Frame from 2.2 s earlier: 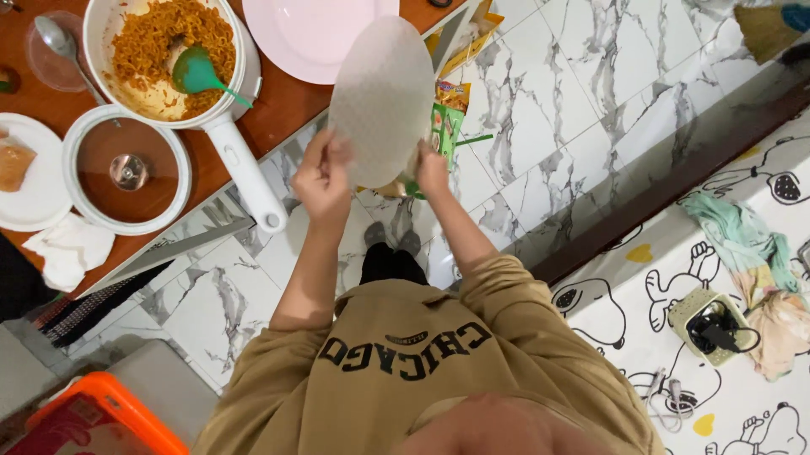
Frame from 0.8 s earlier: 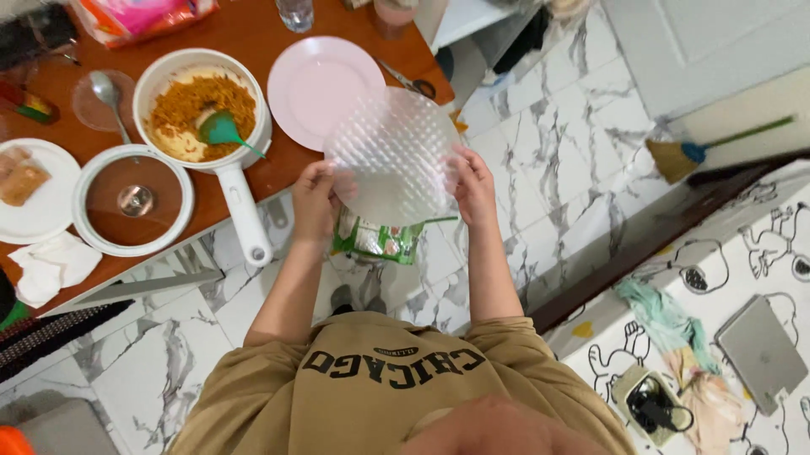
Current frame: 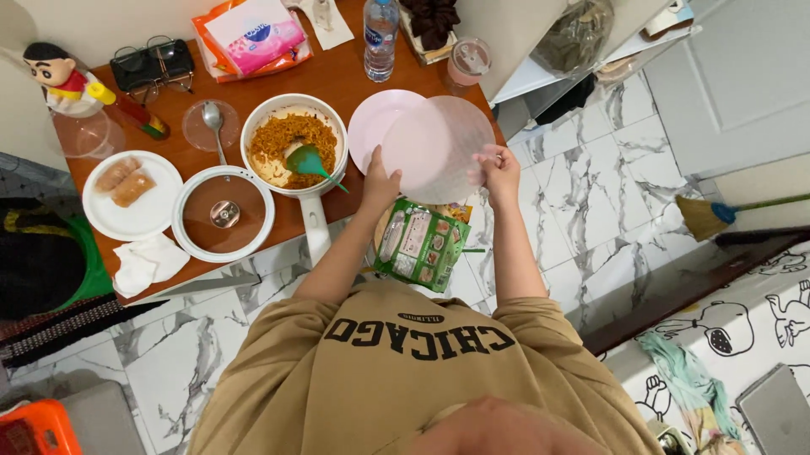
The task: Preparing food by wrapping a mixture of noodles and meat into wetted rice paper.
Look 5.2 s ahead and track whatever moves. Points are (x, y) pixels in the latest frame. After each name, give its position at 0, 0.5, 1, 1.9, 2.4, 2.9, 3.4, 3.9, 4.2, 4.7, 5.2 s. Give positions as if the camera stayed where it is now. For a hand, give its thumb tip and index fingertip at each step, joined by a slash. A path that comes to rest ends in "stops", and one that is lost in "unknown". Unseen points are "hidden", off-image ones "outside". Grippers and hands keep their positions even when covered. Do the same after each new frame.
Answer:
round translucent rice paper sheet: (438, 149) (443, 129) (435, 140) (439, 140) (432, 133) (429, 122) stops
left hand: (400, 170)/(377, 143) (409, 170)/(398, 149) (407, 177)/(401, 161) (413, 172)/(400, 157) (420, 171)/(399, 156) (431, 170)/(406, 159) (417, 162)/(396, 144) (414, 163)/(390, 150) (419, 166)/(393, 155) (420, 168)/(394, 157) (417, 157)/(395, 142)
right hand: (481, 157)/(485, 146) (485, 129)/(489, 118) (475, 133)/(478, 123) (468, 172)/(485, 151) (469, 159)/(487, 130) (456, 149)/(470, 126) (467, 150)/(467, 141) (467, 144)/(473, 130) (466, 128)/(472, 113) (447, 154)/(449, 152) (458, 149)/(456, 152)

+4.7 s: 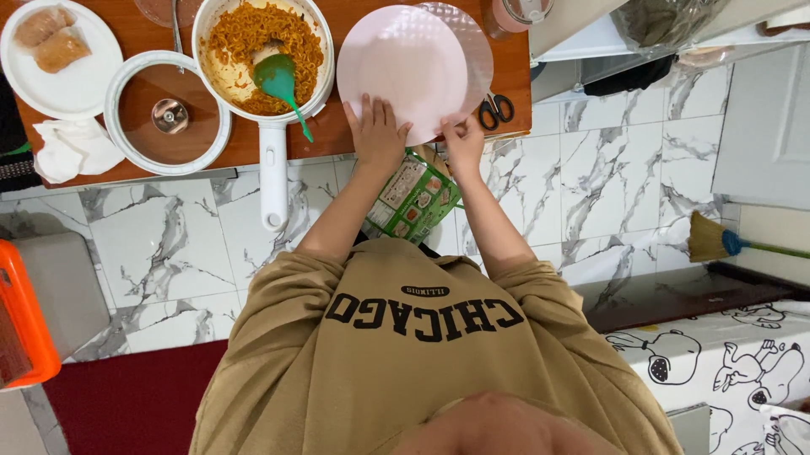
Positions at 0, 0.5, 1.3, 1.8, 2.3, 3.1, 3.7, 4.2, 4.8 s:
round translucent rice paper sheet: (428, 70) (432, 74) (431, 72) (428, 67) (431, 65) (436, 75) (431, 74) (435, 68) (451, 73)
left hand: (409, 123)/(384, 99) (407, 109)/(390, 82) (408, 108)/(387, 82) (407, 107)/(386, 85) (413, 111)/(392, 90) (413, 101)/(401, 75) (414, 106)/(394, 80) (421, 108)/(401, 89) (420, 100)/(415, 74)
right hand: (443, 117)/(447, 115) (458, 115)/(455, 118) (473, 102)/(468, 102) (448, 118)/(449, 118) (464, 106)/(461, 107) (478, 102)/(477, 102) (446, 129)/(446, 129) (472, 107)/(470, 110) (493, 102)/(491, 104)

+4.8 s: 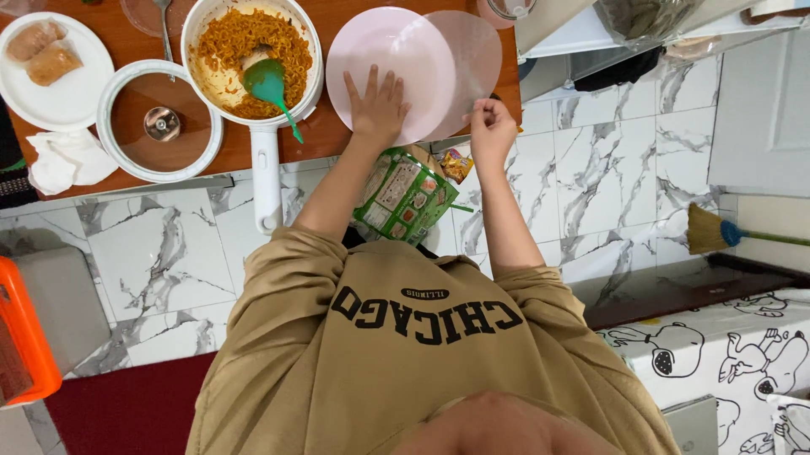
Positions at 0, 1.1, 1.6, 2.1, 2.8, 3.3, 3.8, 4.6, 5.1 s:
round translucent rice paper sheet: (435, 76) (419, 75) (427, 69) (421, 77) (418, 73) (421, 73) (431, 70) (417, 72) (411, 74)
left hand: (406, 104)/(400, 77) (398, 111)/(380, 90) (405, 108)/(392, 93) (399, 100)/(395, 76) (394, 103)/(383, 81) (404, 108)/(389, 91) (410, 91)/(405, 66) (392, 97)/(382, 77) (391, 100)/(374, 84)
right hand: (477, 103)/(476, 105) (438, 118)/(440, 117) (465, 101)/(463, 103) (454, 105)/(453, 105) (463, 96)/(459, 103) (447, 114)/(447, 111) (467, 95)/(469, 95) (461, 91)/(460, 92) (459, 90)/(456, 93)

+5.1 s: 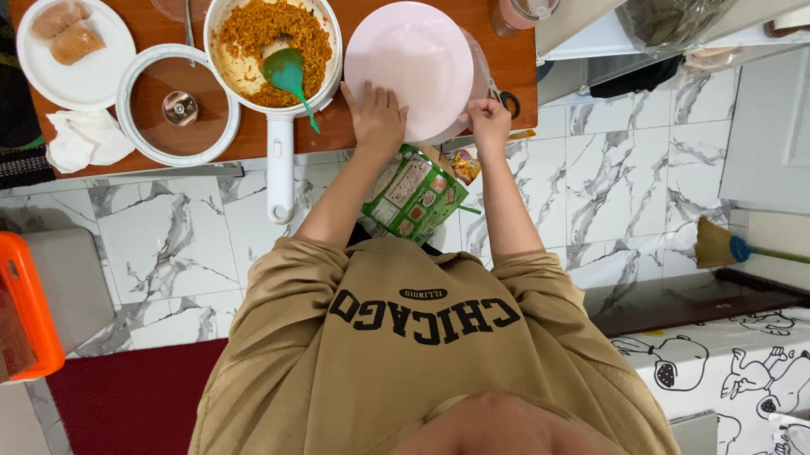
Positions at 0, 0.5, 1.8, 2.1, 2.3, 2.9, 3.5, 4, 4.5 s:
left hand: (404, 107)/(388, 90) (416, 113)/(401, 105) (405, 108)/(395, 85) (413, 108)/(407, 84) (417, 110)/(409, 86) (421, 109)/(412, 80) (421, 118)/(402, 79) (412, 116)/(401, 73) (412, 119)/(405, 81)
right hand: (472, 100)/(469, 103) (456, 117)/(462, 110) (463, 111)/(467, 101) (461, 113)/(463, 105) (460, 112)/(462, 104) (458, 103)/(461, 95) (455, 105)/(462, 98) (461, 106)/(465, 104) (462, 111)/(467, 108)

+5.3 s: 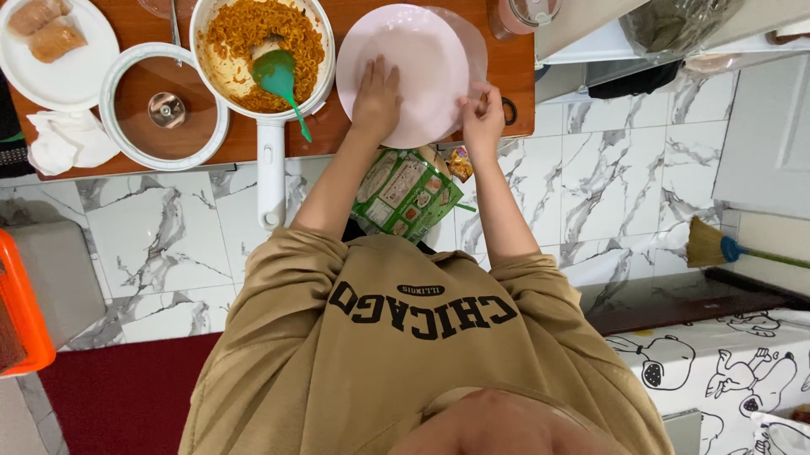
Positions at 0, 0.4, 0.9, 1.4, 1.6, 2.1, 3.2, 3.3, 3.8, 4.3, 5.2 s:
round translucent rice paper sheet: (421, 72) (418, 77) (415, 82) (421, 86) (425, 77) (422, 54) (416, 75) (416, 76) (414, 73) (416, 75) (420, 74)
left hand: (399, 99)/(395, 66) (403, 85)/(394, 45) (416, 45)/(416, 24) (411, 36)/(409, 30) (404, 21)/(400, 17) outside (371, 83)/(373, 56) (383, 86)/(385, 62) (420, 101)/(416, 64) (419, 100)/(416, 64) (428, 95)/(424, 53)
right hand: (462, 97)/(474, 85) (470, 83)/(475, 68) (466, 72)/(469, 65) (440, 114)/(449, 94) (440, 105)/(443, 97) (458, 73)/(458, 66) (472, 78)/(473, 73) (472, 80)/(472, 75) (467, 87)/(466, 83) (469, 98)/(468, 93) (480, 91)/(480, 81)

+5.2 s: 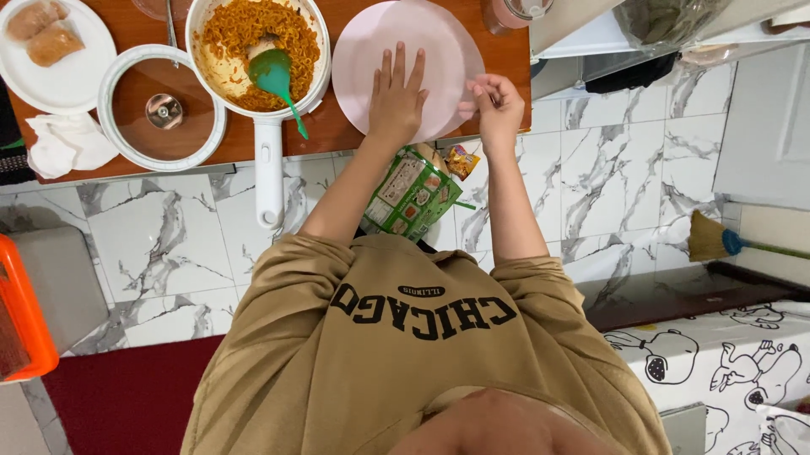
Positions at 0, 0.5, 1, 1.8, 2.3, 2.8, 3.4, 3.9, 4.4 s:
round translucent rice paper sheet: (418, 70) (417, 71) (406, 70) (406, 76) (410, 78) (408, 75) stops
left hand: (426, 91)/(421, 49) (429, 94)/(424, 53) (421, 97)/(419, 59) (424, 101)/(409, 60) (429, 105)/(415, 63) (426, 109)/(413, 66) (416, 105)/(403, 62) (420, 108)/(402, 64) (423, 110)/(407, 65)
right hand: (478, 86)/(478, 76) (476, 86)/(478, 75) (461, 92)/(462, 84) (453, 104)/(457, 93) (456, 100)/(461, 91) (454, 99)/(462, 89) (447, 100)/(455, 87) (447, 99)/(455, 86) (447, 97)/(454, 92)

